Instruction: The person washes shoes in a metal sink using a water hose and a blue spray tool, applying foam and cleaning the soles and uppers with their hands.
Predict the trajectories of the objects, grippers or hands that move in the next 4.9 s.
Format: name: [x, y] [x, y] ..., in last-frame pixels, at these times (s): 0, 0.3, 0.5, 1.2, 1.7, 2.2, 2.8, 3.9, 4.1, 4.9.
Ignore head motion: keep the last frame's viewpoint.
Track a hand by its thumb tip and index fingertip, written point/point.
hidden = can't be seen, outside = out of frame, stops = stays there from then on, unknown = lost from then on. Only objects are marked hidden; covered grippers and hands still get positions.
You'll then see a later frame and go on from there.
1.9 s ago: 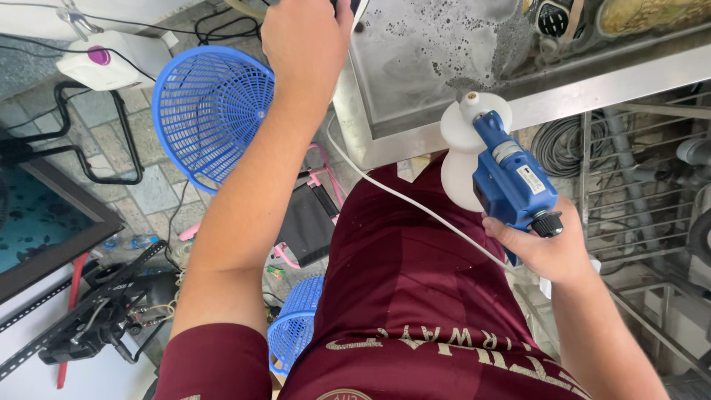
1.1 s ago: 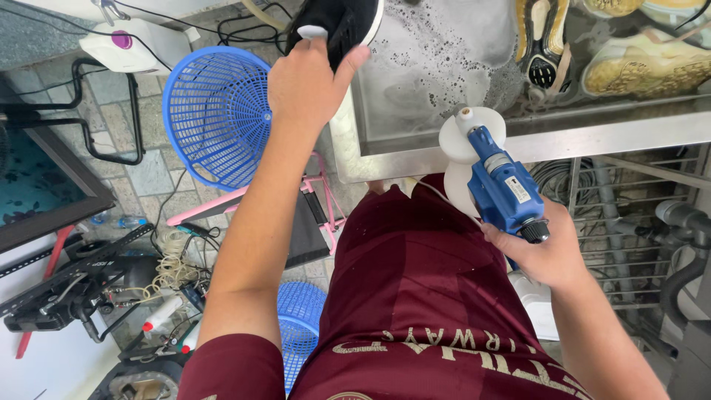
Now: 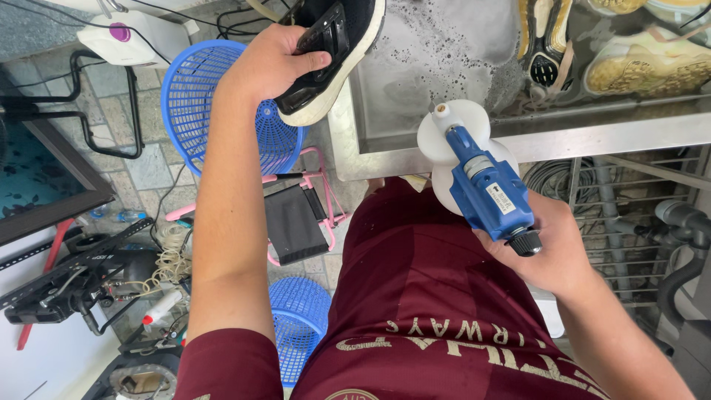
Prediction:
blue spray gun with white bottle: [480, 181] [474, 183] [480, 181] [472, 185] [474, 180] [468, 183] [487, 172] [458, 187] [453, 191] [468, 184]
left hand: [328, 62]/[329, 56] [329, 62]/[331, 56] [329, 62]/[331, 55] [331, 62]/[331, 55] [331, 61]/[331, 56] [332, 62]/[332, 56] [332, 62]/[332, 55] [330, 61]/[329, 54] [330, 59]/[330, 50] [330, 40]/[334, 22]
right hand: [481, 237]/[490, 217] [478, 240]/[488, 218] [479, 237]/[489, 218] [473, 240]/[480, 222] [473, 238]/[480, 215] [470, 238]/[478, 216] [474, 230]/[479, 212] [464, 242]/[471, 218] [465, 248]/[472, 229] [470, 243]/[475, 226]

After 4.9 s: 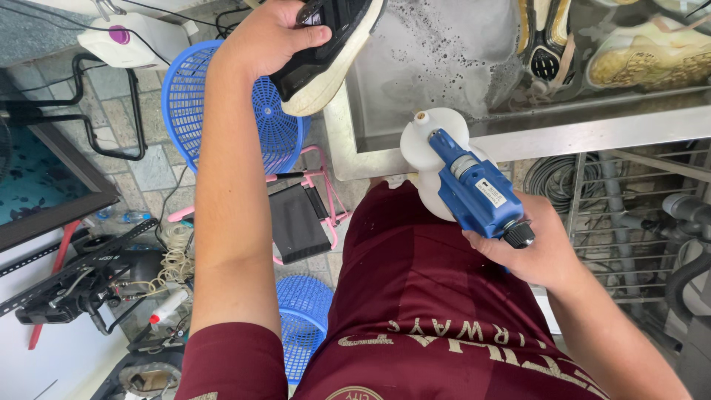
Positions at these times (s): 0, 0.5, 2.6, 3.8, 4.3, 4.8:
black sneaker with cream and tan sole: [331, 51] [330, 52] hidden [371, 66] stops
blue spray gun with white bottle: [469, 180] [459, 190] [461, 225] [480, 212] [471, 213] [464, 215]
left hand: [327, 36]/[331, 17] [329, 36]/[333, 3] unknown
right hand: [471, 239]/[476, 222] [470, 252]/[471, 235] [476, 278]/[483, 259] [482, 270]/[487, 246] stops

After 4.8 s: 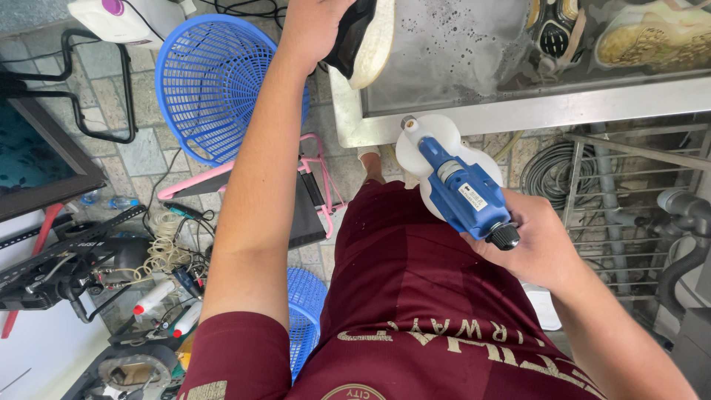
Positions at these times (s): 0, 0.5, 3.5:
black sneaker with cream and tan sole: [363, 39] [364, 40] [339, 51]
blue spray gun with white bottle: [457, 184] [470, 169] [452, 182]
right hand: [469, 240]/[476, 219] [473, 229]/[478, 204] [463, 239]/[468, 216]

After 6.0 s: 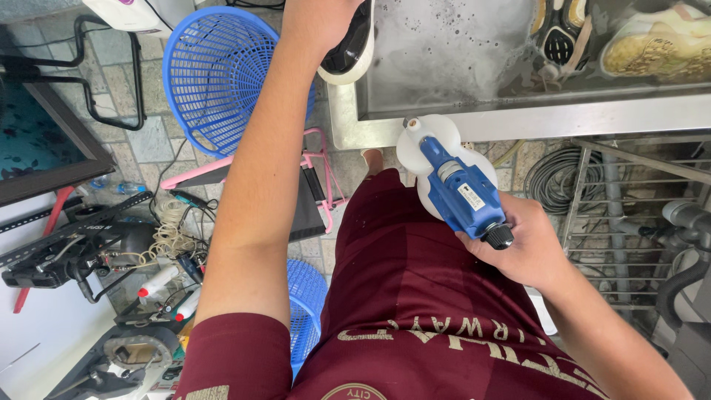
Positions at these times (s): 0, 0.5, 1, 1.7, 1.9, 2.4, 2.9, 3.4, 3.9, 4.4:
black sneaker with cream and tan sole: hidden hidden [351, 47] [384, 59] [403, 62] [343, 59] [343, 63] stops
blue spray gun with white bottle: [454, 183] [451, 187] [454, 188] [574, 167] [573, 159] [501, 160] [497, 151] [496, 151] [499, 152] [497, 159]
right hand: [463, 241]/[469, 217] [464, 242]/[468, 218] [465, 244]/[468, 221] [548, 213]/[553, 186] [554, 208]/[561, 180] [521, 209]/[520, 189] [514, 211]/[512, 197] [513, 214]/[512, 201] [516, 213]/[515, 198] [519, 219]/[519, 202]

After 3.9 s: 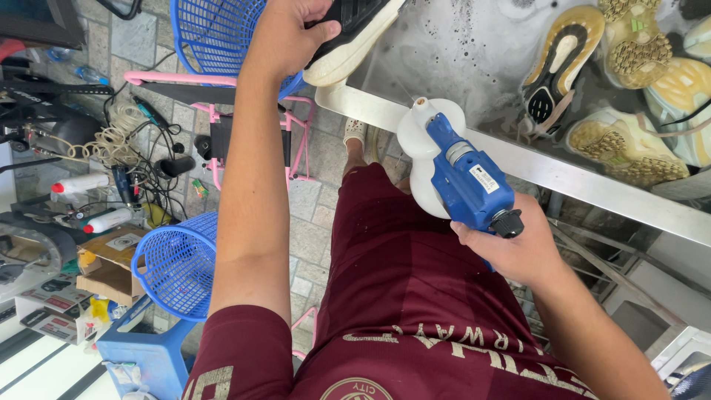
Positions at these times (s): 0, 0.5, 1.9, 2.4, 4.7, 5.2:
black sneaker with cream and tan sole: [353, 33] [354, 34] [367, 44] [376, 44] outside outside
blue spray gun with white bottle: [462, 169] [458, 175] [461, 191] [456, 201] hidden hidden
left hand: [337, 30]/[314, 28] [336, 30]/[316, 27] [355, 30]/[330, 29] [366, 31]/[341, 33] [283, 2]/outside outside
right hand: [457, 229]/[461, 215] [457, 236]/[463, 221] [463, 247]/[469, 224] [462, 256]/[467, 230] unknown

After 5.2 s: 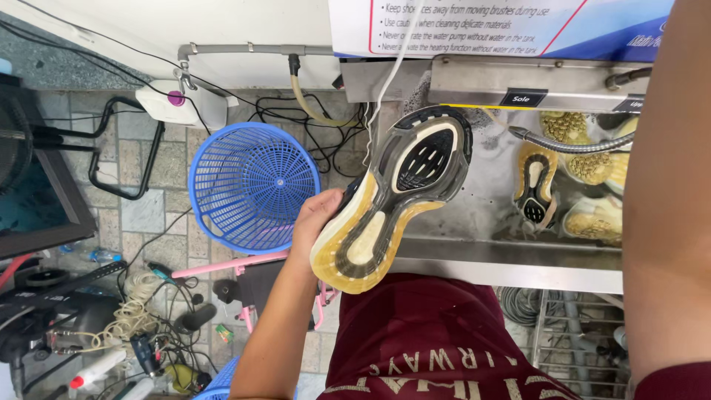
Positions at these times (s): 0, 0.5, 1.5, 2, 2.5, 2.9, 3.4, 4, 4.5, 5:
black sneaker with cream and tan sole: [391, 194] [417, 199] [303, 230] [264, 195] [327, 185] [324, 180] stops
blue spray gun with white bottle: hidden hidden hidden [528, 154] [429, 299] [427, 290] [424, 286] [425, 289] [420, 292] [418, 295]
left hand: [336, 195]/[356, 201] [353, 209]/[374, 209] [284, 324]/[301, 246] [260, 281]/[280, 219] [290, 201]/[316, 199] [290, 193]/[314, 191] [289, 193]/[312, 194] [289, 194]/[313, 194] [289, 194]/[311, 193] [288, 199]/[310, 200]

